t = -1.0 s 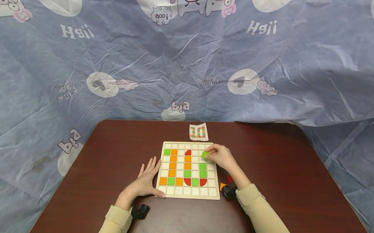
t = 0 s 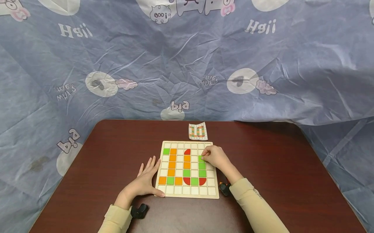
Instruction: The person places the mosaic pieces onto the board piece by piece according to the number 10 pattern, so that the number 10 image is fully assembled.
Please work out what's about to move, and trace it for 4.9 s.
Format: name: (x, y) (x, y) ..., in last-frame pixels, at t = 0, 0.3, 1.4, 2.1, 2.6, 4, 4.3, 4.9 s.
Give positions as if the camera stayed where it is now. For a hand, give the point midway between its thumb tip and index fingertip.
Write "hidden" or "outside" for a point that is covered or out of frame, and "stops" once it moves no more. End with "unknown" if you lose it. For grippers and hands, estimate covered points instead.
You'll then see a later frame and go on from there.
red quarter-circle tile: (229, 178) (229, 178) (230, 177) (231, 178) (227, 162) (201, 150) stops
right hand: (206, 157) (211, 157) (232, 179) (232, 180) (229, 163) (206, 150) stops

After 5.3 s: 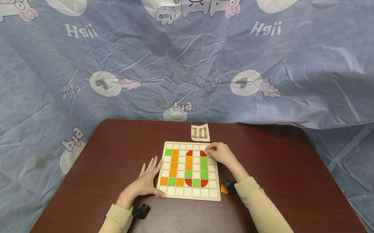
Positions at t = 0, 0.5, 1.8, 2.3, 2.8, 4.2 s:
orange square tile: (224, 190) (224, 190) (225, 189) (226, 188) (223, 173) (198, 150)
right hand: (211, 151) (223, 168) (228, 192) (228, 191) (227, 175) (202, 149)

